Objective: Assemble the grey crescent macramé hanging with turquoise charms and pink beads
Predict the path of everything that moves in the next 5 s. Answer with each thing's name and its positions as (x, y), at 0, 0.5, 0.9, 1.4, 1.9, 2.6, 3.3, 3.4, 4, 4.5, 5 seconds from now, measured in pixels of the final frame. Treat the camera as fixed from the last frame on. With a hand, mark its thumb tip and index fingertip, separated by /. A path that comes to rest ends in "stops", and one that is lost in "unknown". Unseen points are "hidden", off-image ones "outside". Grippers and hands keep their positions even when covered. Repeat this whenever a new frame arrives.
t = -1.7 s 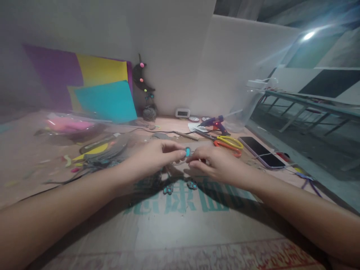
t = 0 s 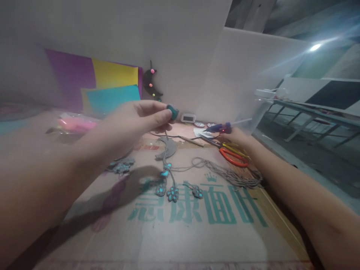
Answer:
grey cord strand with turquoise charms: (173, 113) (178, 131) (180, 154) (182, 153) stops
blue hot glue gun: (220, 128) (238, 120) (227, 147) (225, 156) stops
left hand: (172, 111)/(169, 118) (179, 133)/(176, 135) (181, 154)/(179, 158) (182, 153)/(179, 158) (182, 154)/(181, 159) stops
right hand: (218, 135)/(221, 133) (226, 129)/(222, 130) (215, 157)/(214, 163) (215, 164)/(217, 165) (215, 164)/(214, 165) (215, 164)/(214, 164) (214, 164)/(213, 164) (214, 164)/(214, 164) (215, 163)/(214, 167) (215, 164)/(214, 167) (215, 163)/(214, 164)

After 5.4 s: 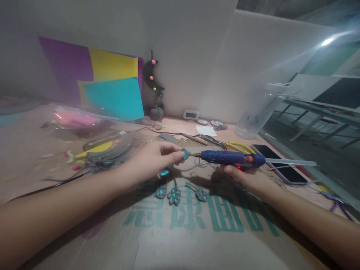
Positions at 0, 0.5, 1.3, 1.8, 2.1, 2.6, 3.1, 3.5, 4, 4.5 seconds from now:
grey cord strand with turquoise charms: (186, 154) (182, 149) (186, 150) (187, 151) (186, 151) (186, 151) (183, 146) (185, 153) stops
blue hot glue gun: (234, 158) (246, 144) (242, 153) (239, 155) (239, 155) (238, 154) (259, 129) (253, 133) (241, 155) (239, 156)
left hand: (185, 153)/(183, 160) (183, 148)/(180, 155) (186, 150)/(184, 157) (186, 150)/(184, 158) (187, 150)/(184, 159) (186, 151)/(184, 159) (183, 146)/(178, 155) (188, 152)/(182, 159) stops
right hand: (220, 164)/(220, 166) (243, 149)/(225, 152) (232, 159)/(228, 170) (229, 160)/(228, 168) (229, 160)/(229, 170) (228, 160)/(229, 170) (251, 134)/(238, 140) (244, 137)/(237, 145) (228, 161)/(233, 171) (226, 161)/(228, 167)

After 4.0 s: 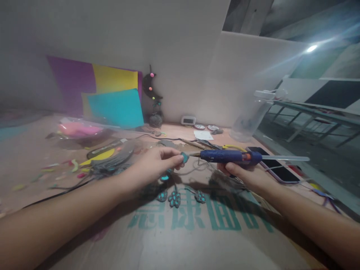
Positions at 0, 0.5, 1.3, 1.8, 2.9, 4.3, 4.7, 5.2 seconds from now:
grey cord strand with turquoise charms: (184, 157) (184, 157) (184, 157) (179, 148) (180, 158) (184, 165) (185, 167) (186, 168)
blue hot glue gun: (232, 157) (231, 158) (231, 158) (239, 139) (220, 130) (215, 134) stops
small turquoise flower charm with short grey stem: (200, 197) (200, 197) (200, 197) (200, 197) (200, 197) (199, 177) (196, 180) (198, 181)
left hand: (185, 157)/(182, 165) (185, 156)/(183, 164) (185, 156)/(182, 165) (180, 150)/(177, 159) (181, 159)/(178, 162) (185, 164)/(182, 169) (185, 167)/(183, 172) (185, 168)/(184, 173)
right hand: (222, 163)/(228, 173) (221, 163)/(224, 169) (220, 163)/(222, 167) (231, 143)/(224, 153) (221, 138)/(224, 137) (195, 167)/(197, 170) stops

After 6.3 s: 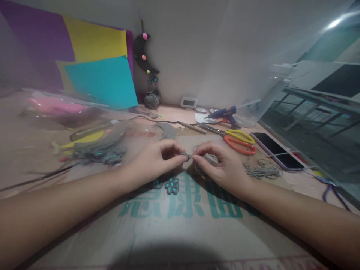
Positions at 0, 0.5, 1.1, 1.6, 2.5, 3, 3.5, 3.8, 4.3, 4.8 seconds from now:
small turquoise flower charm with short grey stem: (199, 170) (197, 169) (185, 168) stops
right hand: (194, 156)/(196, 158) (193, 158)/(195, 161) (195, 163)/(194, 153) (191, 159)/(189, 162) (190, 161)/(195, 160) (197, 157)/(199, 157) (197, 156)/(199, 159) (202, 153)/(198, 156) (201, 158)/(201, 159) (199, 159)/(199, 160)

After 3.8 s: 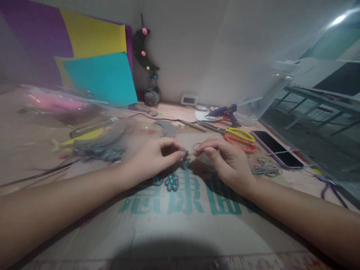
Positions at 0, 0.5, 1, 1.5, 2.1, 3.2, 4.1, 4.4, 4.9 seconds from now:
left hand: (185, 153)/(184, 156) (185, 154)/(184, 156) (186, 154)/(185, 157) (184, 153)/(184, 156) (184, 150)/(188, 152) (184, 149)/(184, 155) (183, 151)/(184, 156) (181, 145)/(186, 148) (181, 143)/(186, 147)
right hand: (202, 150)/(198, 154) (201, 155)/(201, 156) (199, 156)/(199, 158) (201, 151)/(199, 150) (199, 150)/(198, 147) (199, 155)/(191, 154) (201, 156)/(200, 162) (201, 150)/(211, 159) (197, 154)/(196, 155)

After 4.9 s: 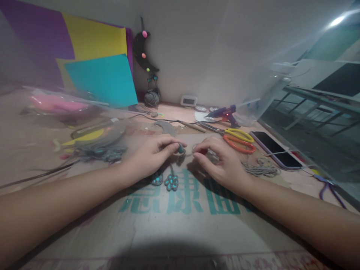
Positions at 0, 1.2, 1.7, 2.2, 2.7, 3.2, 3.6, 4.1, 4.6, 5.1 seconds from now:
right hand: (196, 154)/(195, 156) (195, 156)/(199, 158) (196, 157)/(189, 156) (196, 157)/(188, 156) (196, 157)/(188, 156) (196, 157)/(188, 157) (197, 157)/(188, 156) (196, 157)/(188, 156) (196, 157)/(189, 157) (198, 156)/(201, 163)

